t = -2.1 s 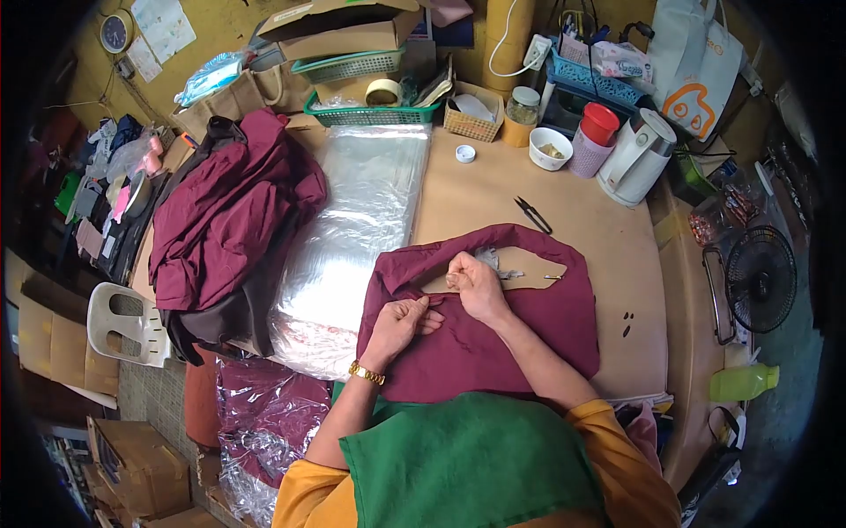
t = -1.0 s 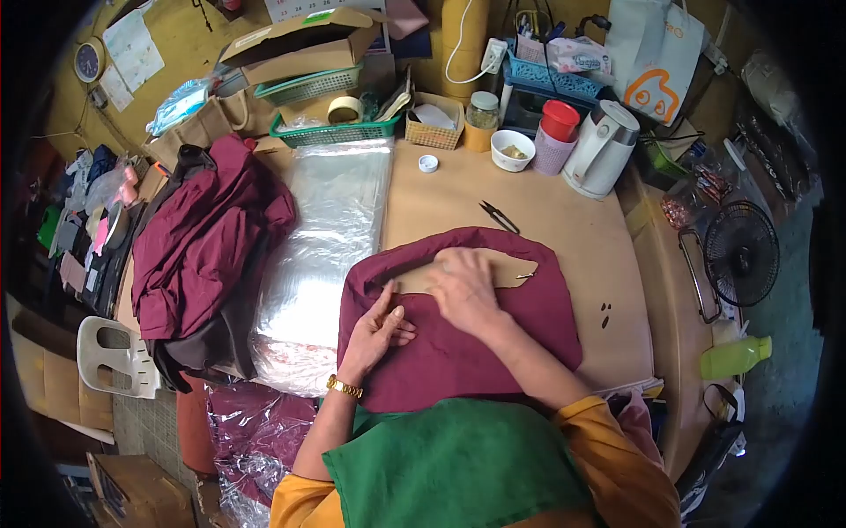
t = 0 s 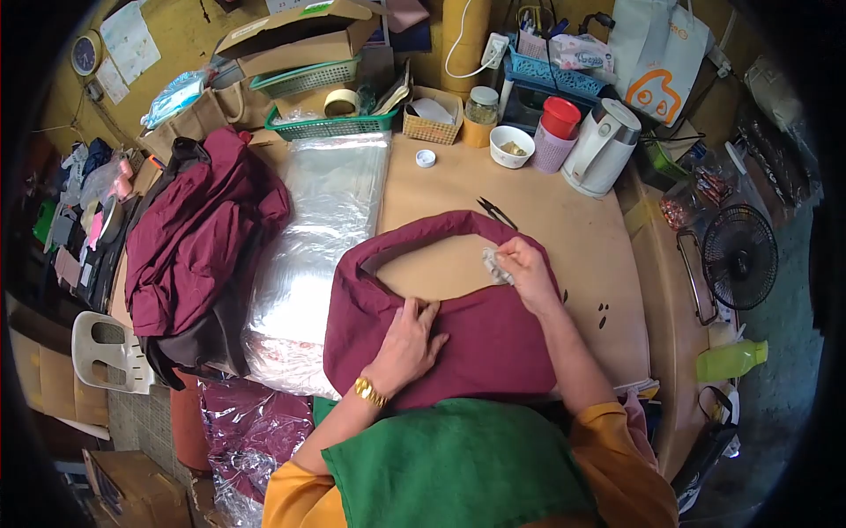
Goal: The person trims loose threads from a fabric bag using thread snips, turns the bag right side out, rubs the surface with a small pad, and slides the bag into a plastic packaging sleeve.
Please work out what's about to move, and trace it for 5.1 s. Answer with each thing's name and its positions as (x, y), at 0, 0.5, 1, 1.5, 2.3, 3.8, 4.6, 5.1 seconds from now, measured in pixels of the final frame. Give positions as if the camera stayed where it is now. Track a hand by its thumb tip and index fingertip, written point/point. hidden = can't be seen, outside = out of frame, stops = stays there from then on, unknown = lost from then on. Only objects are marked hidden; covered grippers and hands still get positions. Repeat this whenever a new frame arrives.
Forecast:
maroon fabric shoulder bag: (456, 337) (452, 342) (454, 344) (448, 348) (449, 351) (446, 356) (446, 356) (413, 328)
small grey-white cloth pad: (496, 264) (479, 294) (452, 297) (379, 285) (378, 294) (384, 323) (383, 318) (464, 249)
left hand: (444, 337)/(437, 301) (434, 357)/(436, 325) (382, 284)/(375, 264) (374, 328)/(363, 281) (381, 328)/(367, 295) (382, 334)/(369, 292) (384, 339)/(371, 290) (352, 283)/(358, 272)
right hand: (493, 260)/(493, 257) (486, 298)/(484, 298) (462, 300)/(459, 294) (384, 279)/(386, 275) (380, 287)/(385, 287) (393, 323)/(395, 323) (391, 318)/(398, 315) (473, 254)/(474, 254)

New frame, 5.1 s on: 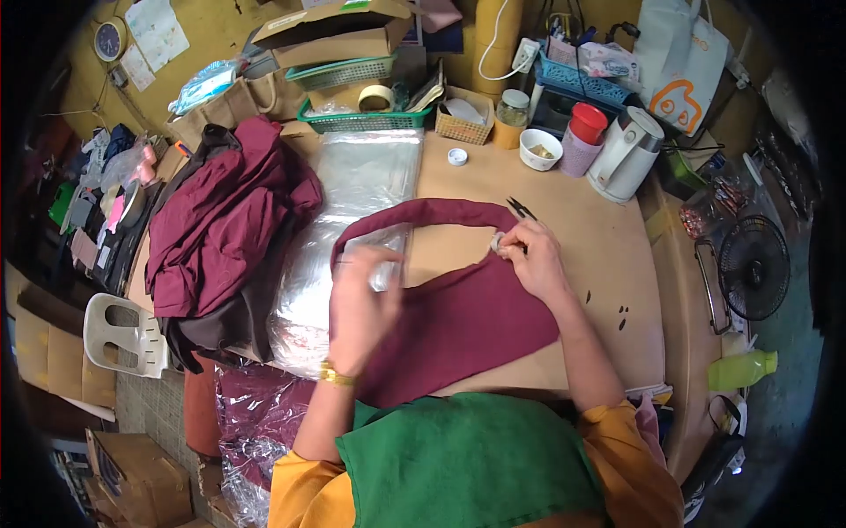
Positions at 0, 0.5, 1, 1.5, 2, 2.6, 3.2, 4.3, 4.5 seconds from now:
maroon fabric shoulder bag: (447, 317) (435, 343) (425, 342) (421, 342) (428, 344) stops
small grey-white cloth pad: (498, 243) (479, 250) (494, 244) (487, 282) (482, 315) (500, 253) (507, 259) (482, 278) (492, 262)
left hand: (391, 270)/(397, 259) (449, 309)/(464, 289) (467, 320)/(484, 299) (465, 322)/(479, 303) (478, 285)/(468, 273) (483, 294)/(479, 293) (476, 289)/(470, 284) (484, 289)/(483, 256) (481, 290)/(481, 256)
right hand: (506, 249)/(507, 249) (489, 247)/(491, 249) (503, 244)/(508, 243) (491, 286)/(494, 277) (482, 317)/(487, 309) (497, 257)/(504, 251) (515, 255)/(518, 250) (492, 274)/(492, 265) (502, 260)/(502, 256)

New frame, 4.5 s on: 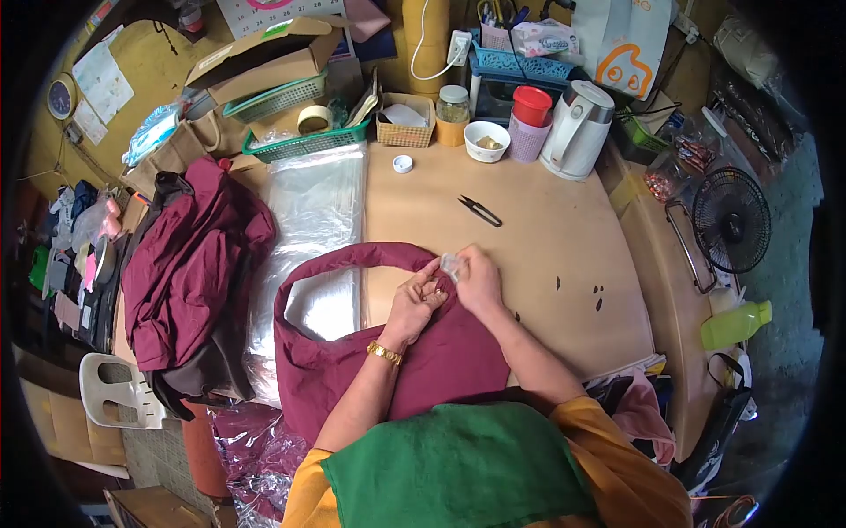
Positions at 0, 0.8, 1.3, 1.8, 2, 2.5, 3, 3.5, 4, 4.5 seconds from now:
maroon fabric shoulder bag: (399, 356) (399, 353) (399, 352) (399, 352) (402, 354) (398, 356) (426, 338) (433, 303) (434, 292) (420, 288)
small grey-white cloth pad: (451, 265) (465, 247) (470, 244) (456, 254) (461, 234) (424, 164) stops
left hand: (443, 297)/(438, 262) (440, 298)/(432, 259) (432, 289)/(424, 259) (435, 287)/(425, 256) (441, 284)/(433, 258) (435, 280)/(433, 266) (390, 314)/(380, 300) (444, 330)/(432, 285) (341, 378)/(341, 348) (328, 332)/(330, 318)
right hand: (460, 263)/(459, 258) (465, 244)/(469, 241) (467, 245)/(466, 242) (457, 254)/(459, 251) (464, 229)/(465, 226) (433, 319)/(443, 305) (500, 259)/(509, 241) (476, 298)/(472, 267) (543, 306)/(545, 300) (543, 322)/(534, 316)

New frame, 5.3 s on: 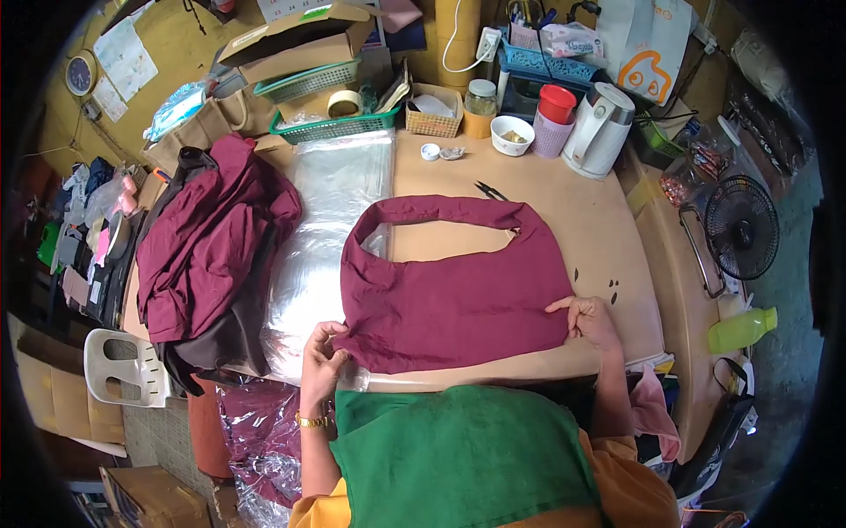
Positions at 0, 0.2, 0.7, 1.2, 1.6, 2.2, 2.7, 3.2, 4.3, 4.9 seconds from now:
left hand: (347, 350)/(342, 328) (341, 358)/(342, 347) (417, 348)/(406, 307) (342, 230)/(361, 233) (336, 245)/(352, 233) (348, 241)/(381, 251) (379, 264)/(393, 294) (374, 247)/(381, 231) (384, 377)/(367, 310) (360, 347)/(368, 347)
right hand: (573, 327)/(575, 331) (571, 322)/(566, 329) (497, 321)/(511, 276) (558, 213)/(517, 214) (545, 225)/(531, 214) (438, 262)/(434, 264) (382, 229)/(389, 232) (495, 188)/(509, 176) (484, 313)/(484, 271) (503, 359)/(501, 306)

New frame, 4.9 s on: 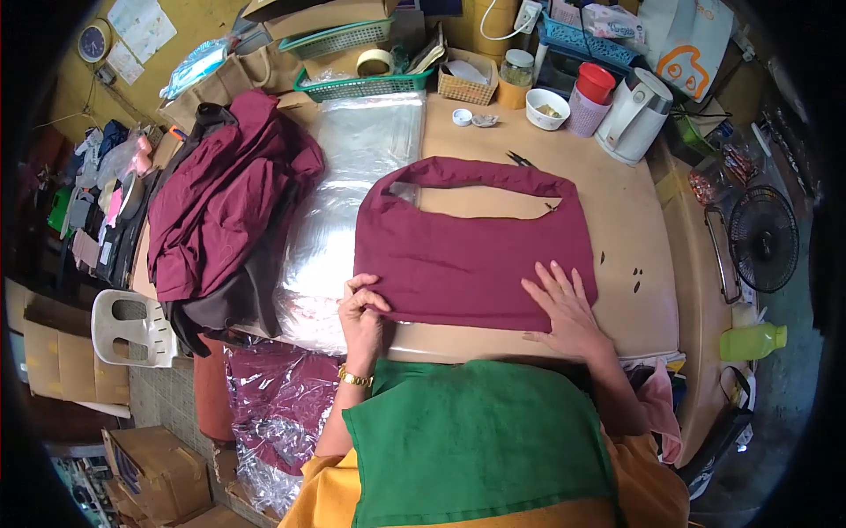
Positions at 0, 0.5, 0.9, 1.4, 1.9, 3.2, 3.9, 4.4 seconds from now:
maroon fabric shoulder bag: (473, 261) (481, 273) (485, 276) (486, 282) (478, 276) (483, 280) stops
small grey-white cloth pad: (485, 120) (485, 120) (485, 120) (485, 120) (479, 122) (490, 248) (481, 248) (475, 255)
left hand: (377, 312)/(386, 313) (456, 245)/(464, 211) (454, 285)/(456, 254) (470, 289)/(472, 248) (471, 286)/(471, 248) (471, 286)/(467, 252) stops
right hand: (524, 336)/(527, 281) (508, 239)/(506, 223) (509, 258)/(511, 258) (509, 250)/(509, 249) (485, 125)/(481, 122) (492, 246)/(492, 246) (488, 249)/(484, 252) (488, 257)/(482, 258)

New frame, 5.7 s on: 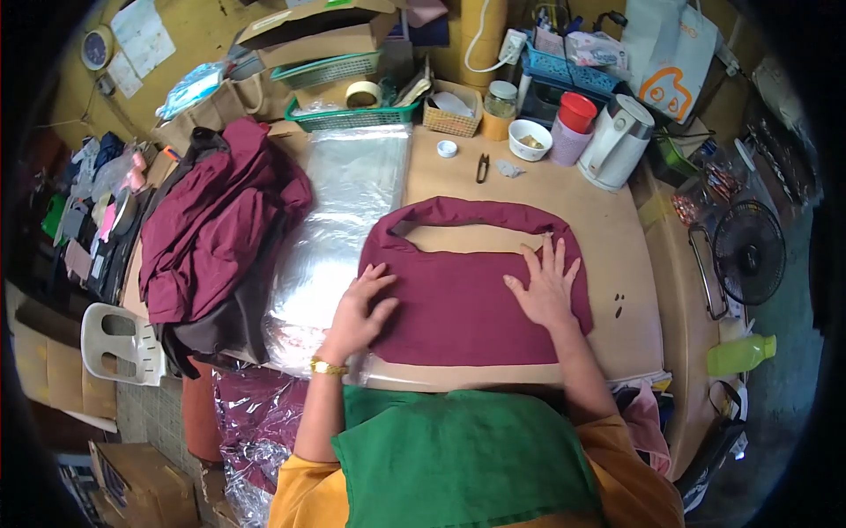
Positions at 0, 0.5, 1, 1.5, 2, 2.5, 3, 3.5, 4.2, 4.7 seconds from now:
clear plastic packaging sleeve: hidden (330, 278) (317, 294) (327, 282) (332, 278) (335, 282) (327, 288) (326, 287) (310, 300) (171, 463)
left hand: (397, 312)/(393, 278) (301, 308)/(295, 305) (312, 322)/(315, 305) (357, 317)/(350, 281) (349, 301)/(335, 260) (319, 268)/(315, 271) (303, 268)/(299, 248) (287, 302)/(287, 286) (254, 357)/(264, 345) (97, 454)/(95, 451)
right hand: (509, 280)/(529, 246) (329, 342)/(329, 308) (295, 299)/(298, 294) (367, 343)/(374, 338) (431, 302)/(435, 300) (430, 303)/(435, 301) (321, 354)/(310, 340) (306, 323)/(294, 284) (294, 332)/(300, 321) (278, 386)/(278, 374)

